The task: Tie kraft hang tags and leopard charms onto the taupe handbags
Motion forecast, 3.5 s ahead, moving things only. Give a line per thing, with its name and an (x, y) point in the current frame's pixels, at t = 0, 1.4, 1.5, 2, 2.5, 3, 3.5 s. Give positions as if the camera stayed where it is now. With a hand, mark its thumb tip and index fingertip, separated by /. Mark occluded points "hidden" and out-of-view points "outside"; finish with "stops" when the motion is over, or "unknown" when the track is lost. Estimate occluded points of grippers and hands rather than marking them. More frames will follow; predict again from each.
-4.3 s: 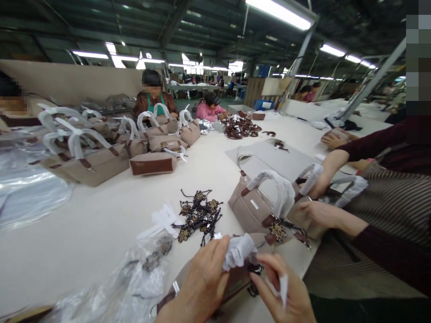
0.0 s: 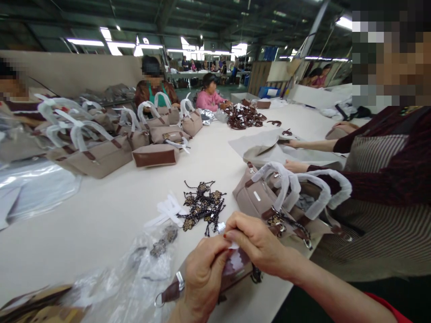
taupe handbag with wrapped handles: (230, 275) (221, 262) (221, 262) (221, 262) (221, 262) (226, 267) (225, 261)
leopard charm with black cord: (256, 274) (256, 268) (257, 267) (271, 269) (274, 262) (282, 276) (256, 268)
left hand: (224, 248)/(230, 247) (249, 283)/(255, 273) (254, 283)/(255, 267) (259, 274)/(261, 286) (265, 268)/(266, 272) (268, 279)/(272, 276) (250, 269)/(250, 269)
right hand: (229, 232)/(229, 242) (267, 272)/(270, 257) (263, 271)/(266, 252) (277, 265)/(275, 270) (280, 252)/(276, 255) (263, 245)/(256, 241) (270, 252)/(261, 247)

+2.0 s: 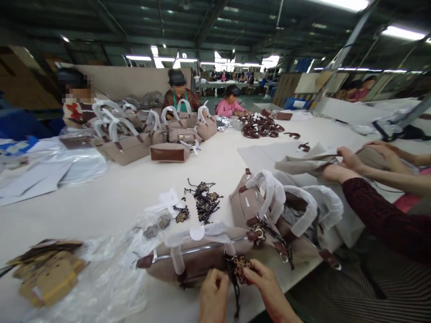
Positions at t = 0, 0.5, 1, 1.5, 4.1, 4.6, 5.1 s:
leopard charm with black cord: (238, 270) (242, 265) (248, 281) (221, 264) hidden (232, 274) (232, 274)
left hand: (227, 273)/(226, 285) (234, 269)/(235, 274) (235, 280)/(240, 279) (217, 264)/(218, 265) outside outside (181, 313)/outside
right hand: (244, 268)/(242, 273) (248, 256)/(247, 259) (233, 244)/(228, 239) (239, 253)/(231, 246) unknown

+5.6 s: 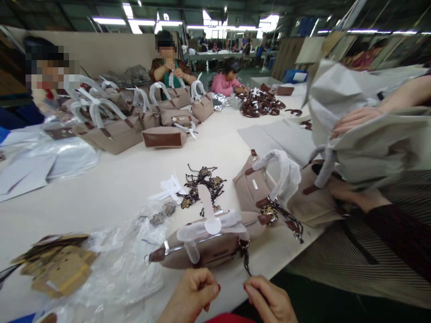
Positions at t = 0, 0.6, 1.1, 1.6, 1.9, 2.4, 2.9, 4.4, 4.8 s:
leopard charm with black cord: (245, 256) (246, 260) (244, 262) (251, 265) (256, 269) (257, 268) (255, 264) (249, 267) (247, 266)
thin clear plastic loop fastener: hidden hidden hidden hidden hidden (263, 259) (259, 253) (260, 249) hidden
left hand: (222, 283)/(213, 296) (236, 266)/(239, 256) (239, 264)/(240, 256) (251, 259)/(250, 261) (252, 259)/(253, 270) (258, 263)/(255, 271) (244, 257)/(242, 259) (249, 256)/(245, 253) (247, 256)/(243, 252)
right hand: (249, 289)/(247, 301) (263, 276)/(257, 277) (245, 260)/(245, 260) (270, 270)/(268, 275) (276, 268)/(273, 271) (270, 260)/(269, 265) (268, 257)/(268, 263) (264, 245)/(271, 254) (261, 244)/(269, 251)

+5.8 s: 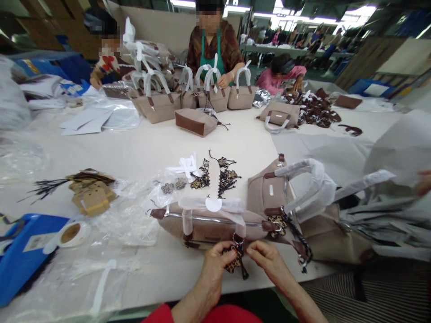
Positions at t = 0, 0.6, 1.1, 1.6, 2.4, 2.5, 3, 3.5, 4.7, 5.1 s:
thin clear plastic loop fastener: hidden (238, 247) (238, 247) (237, 249) (239, 249) (239, 249) hidden hidden (238, 236) (246, 235)
left hand: (238, 251)/(235, 246) (232, 240)/(235, 247) (232, 237)/(236, 245) (223, 236)/(226, 241) (230, 247)/(232, 248) (231, 247)/(234, 248) (234, 244)/(235, 242) (237, 245)/(234, 243) (235, 244)/(241, 237) (237, 236)/(239, 233)
right hand: (246, 249)/(251, 259) (241, 250)/(244, 259) (242, 247)/(243, 257) (246, 252)/(244, 255) (248, 250)/(243, 248) (248, 249)/(245, 246) (245, 241)/(243, 239) (245, 241)/(240, 245) (244, 241)/(241, 244) (260, 239)/(255, 232)

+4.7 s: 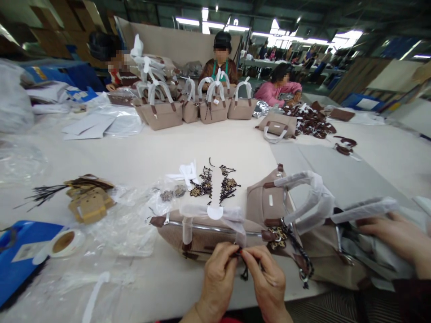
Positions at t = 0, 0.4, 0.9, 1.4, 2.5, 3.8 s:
thin clear plastic loop fastener: (238, 249) (246, 247) (257, 250) (254, 257) (249, 262) hidden
left hand: (235, 256)/(241, 249) (237, 248)/(240, 245) (243, 255)/(249, 258) (243, 262)/(248, 265) (245, 267)/(250, 277) (240, 267)/(246, 279)
right hand: (245, 254)/(242, 257) (261, 252)/(255, 244) (279, 252)/(278, 243) (275, 262)/(271, 254) (253, 266)/(248, 270) (249, 263)/(247, 273)

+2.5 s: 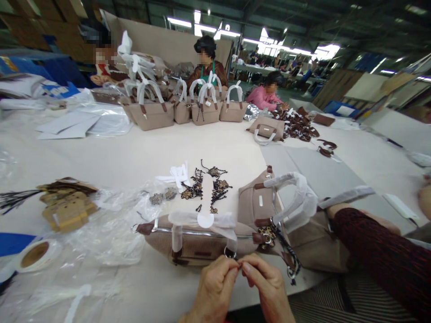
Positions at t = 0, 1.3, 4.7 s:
left hand: (235, 268)/(241, 278) (230, 269)/(237, 279) (173, 261)/(178, 260)

